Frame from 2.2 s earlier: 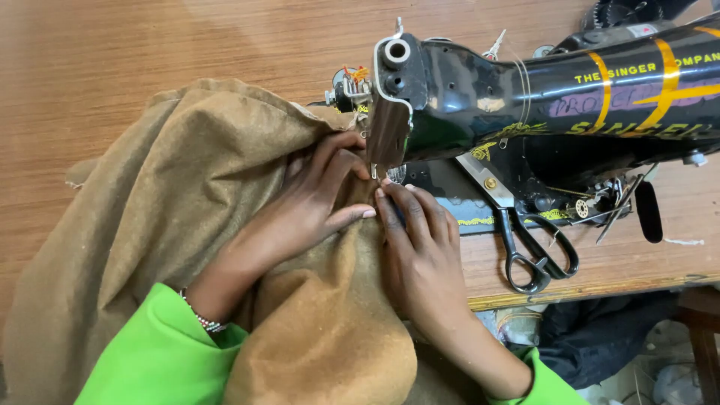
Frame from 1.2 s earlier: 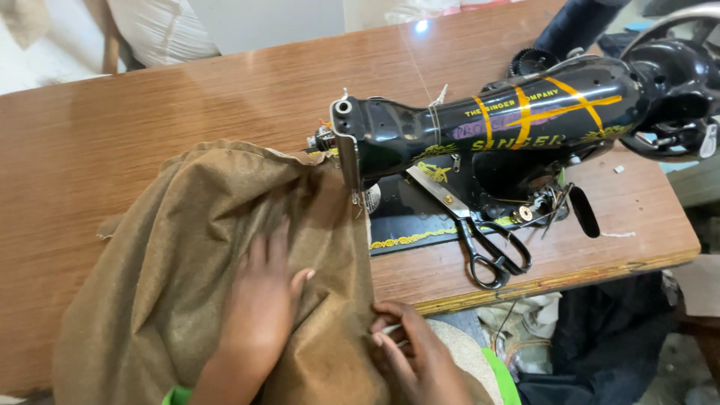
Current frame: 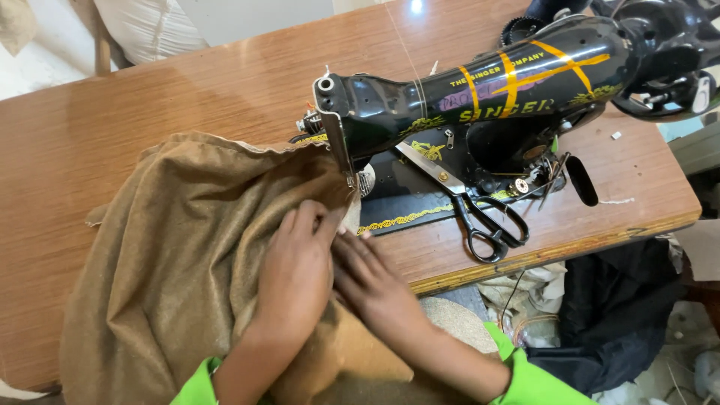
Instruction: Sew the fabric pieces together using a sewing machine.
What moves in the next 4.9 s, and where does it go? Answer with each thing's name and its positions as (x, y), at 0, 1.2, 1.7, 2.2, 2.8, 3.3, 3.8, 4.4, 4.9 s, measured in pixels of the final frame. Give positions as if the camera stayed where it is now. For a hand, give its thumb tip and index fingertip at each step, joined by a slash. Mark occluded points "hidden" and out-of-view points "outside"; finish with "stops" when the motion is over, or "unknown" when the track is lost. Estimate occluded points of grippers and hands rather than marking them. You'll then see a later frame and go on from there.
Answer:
brown fabric pieces with pale backing: (202, 264) (198, 250) stops
left hand: (326, 244)/(340, 213) (347, 233)/(356, 216) (351, 232)/(358, 214) (351, 237)/(354, 212) (345, 232)/(356, 201) (346, 223)/(359, 193) (341, 213)/(355, 195) (339, 216)/(358, 191) (340, 216)/(352, 198)
right hand: (326, 290)/(329, 257) (368, 178)/(371, 170) (369, 182)/(357, 177) (363, 197)/(354, 169) (370, 205)/(357, 175) (352, 284)/(338, 258) (348, 283)/(340, 263) (343, 286)/(337, 258) (342, 282)/(337, 248)

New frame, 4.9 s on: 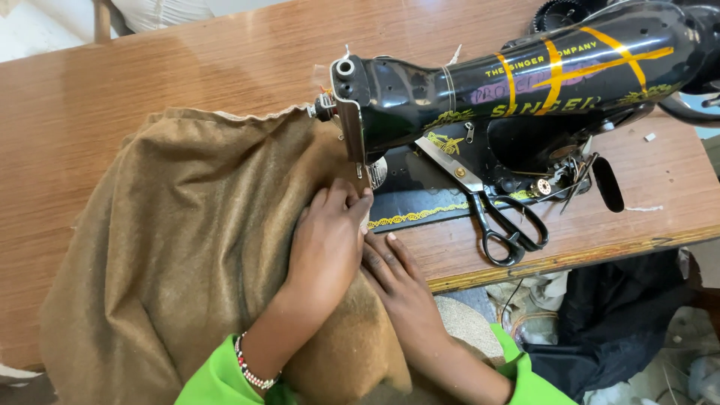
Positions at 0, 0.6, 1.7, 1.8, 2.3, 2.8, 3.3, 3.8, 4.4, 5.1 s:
brown fabric pieces with pale backing: (202, 247) (200, 248) (199, 252) (198, 258) (208, 270) (210, 215) (181, 215) (198, 213) (181, 212) (163, 227)
left hand: (354, 219)/(368, 199) (360, 215)/(369, 196) (348, 227)/(356, 204) (295, 258)/(310, 228) (78, 360)/(85, 349) (33, 123)/(56, 139) (345, 220)/(348, 204) (358, 231)/(371, 193) (354, 234)/(371, 193) (362, 214)/(375, 190)
right hand: (355, 290)/(350, 253) (369, 268)/(357, 237) (352, 289)/(342, 251) (349, 294)/(339, 252) (343, 273)/(339, 245) (352, 313)/(357, 284) (354, 290)/(342, 269) (545, 261)/(558, 220) (434, 257)/(427, 229) (346, 301)/(343, 288)

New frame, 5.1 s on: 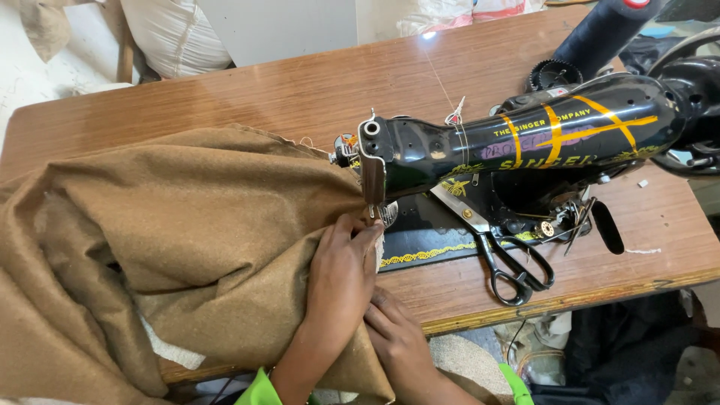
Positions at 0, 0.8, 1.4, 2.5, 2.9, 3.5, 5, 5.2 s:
brown fabric pieces with pale backing: (186, 253) (181, 252) (175, 255) (177, 252) (174, 251) (174, 247) (171, 282) (174, 274)
left hand: (369, 243)/(381, 221) (362, 253)/(376, 217) (361, 262)/(377, 224) (372, 256)/(370, 219) (372, 248)/(368, 215) (373, 245)/(369, 219) (279, 342)/(324, 305) (311, 344)/(338, 295)
right hand: (354, 327)/(350, 315) (355, 329)/(351, 312) (360, 327)/(354, 307) (374, 311)/(366, 287) (371, 310)/(367, 282) (371, 301)/(365, 270) (353, 344)/(338, 336) (354, 354)/(343, 340)

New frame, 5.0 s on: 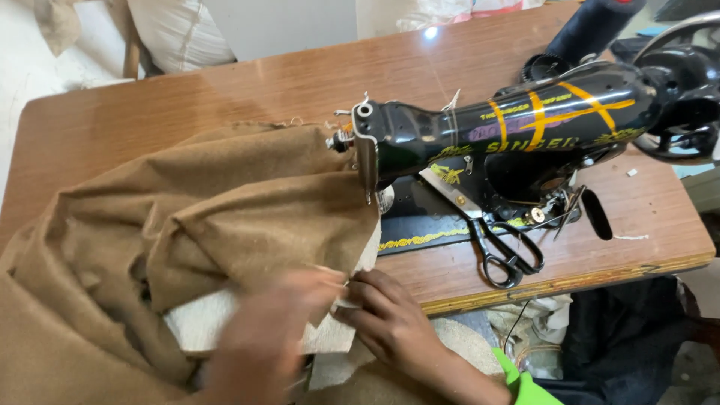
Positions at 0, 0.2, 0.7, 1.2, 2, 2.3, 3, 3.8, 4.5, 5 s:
brown fabric pieces with pale backing: (186, 253) (186, 251) (189, 248) (197, 249) (199, 245) (202, 243) (210, 236) (212, 232) (221, 226) (249, 215)
left hand: (282, 310)/(324, 275) (313, 323)/(339, 275) (351, 306)/(361, 294) (380, 270)/(361, 229) (367, 230)/(374, 215) (368, 239)/(375, 226) (370, 246)/(379, 223) (368, 250)/(379, 210) (367, 248)/(379, 205) (372, 240)/(385, 200)
right hand: (352, 318)/(338, 311) (352, 328)/(343, 314) (364, 328)/(358, 322) (374, 328)/(370, 321) (359, 308)/(352, 297) (374, 306)/(359, 294) (372, 304)/(362, 293) (371, 295)/(367, 287) (382, 291)/(373, 285) (383, 287)/(374, 276)

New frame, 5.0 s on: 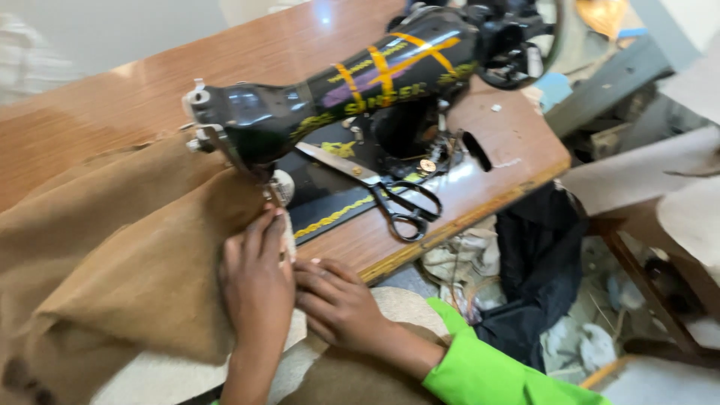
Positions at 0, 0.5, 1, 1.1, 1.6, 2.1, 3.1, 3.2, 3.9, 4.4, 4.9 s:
brown fabric pieces with pale backing: (118, 281) (159, 248) (160, 237) (160, 235) (166, 230) (161, 237) (93, 279) (95, 279) (88, 280) (86, 280) (78, 275)
left hand: (285, 258)/(284, 214) (288, 240)/(291, 210) (288, 236)/(290, 206) (288, 235)/(291, 206) (288, 236)/(291, 203) (285, 244)/(288, 205) (292, 271)/(292, 227) (293, 269)/(293, 227) (289, 262)/(289, 217) (285, 248)/(282, 207) (278, 245)/(285, 212)
right hand: (303, 307)/(292, 297) (309, 300)/(301, 291) (310, 297)/(300, 287) (311, 295)/(300, 286) (310, 291)/(298, 283) (307, 297)/(293, 290) (311, 299)/(301, 299) (311, 298)/(301, 298) (305, 295)/(294, 293) (307, 282)/(294, 284) (303, 270)/(294, 270)

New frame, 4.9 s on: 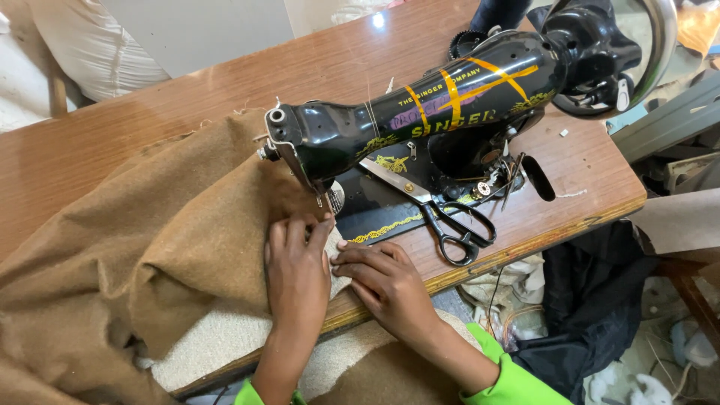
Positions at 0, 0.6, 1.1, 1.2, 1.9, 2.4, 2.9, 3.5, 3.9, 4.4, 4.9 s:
brown fabric pieces with pale backing: (146, 256) (150, 240) (145, 235) (143, 235) (134, 232) (130, 228) (125, 225) (122, 230) (128, 223) stops
left hand: (321, 247)/(331, 217) (322, 266)/(338, 234) (325, 267)/(334, 229) (326, 264)/(332, 227) (319, 260)/(330, 228) (307, 245)/(321, 213) (300, 227)/(316, 203) (295, 216)/(315, 205) (294, 207)/(314, 201) (293, 213)/(320, 202) (293, 201)/(296, 169)
right hand: (344, 276)/(335, 275) (345, 275)/(344, 264) (344, 290)/(334, 269) (345, 290)/(333, 268) (335, 284)/(327, 255) (321, 280)/(316, 245) (315, 265)/(315, 242) (502, 143)/(503, 153) (536, 106)/(522, 142) (515, 134)/(506, 159) (450, 231)/(456, 201)

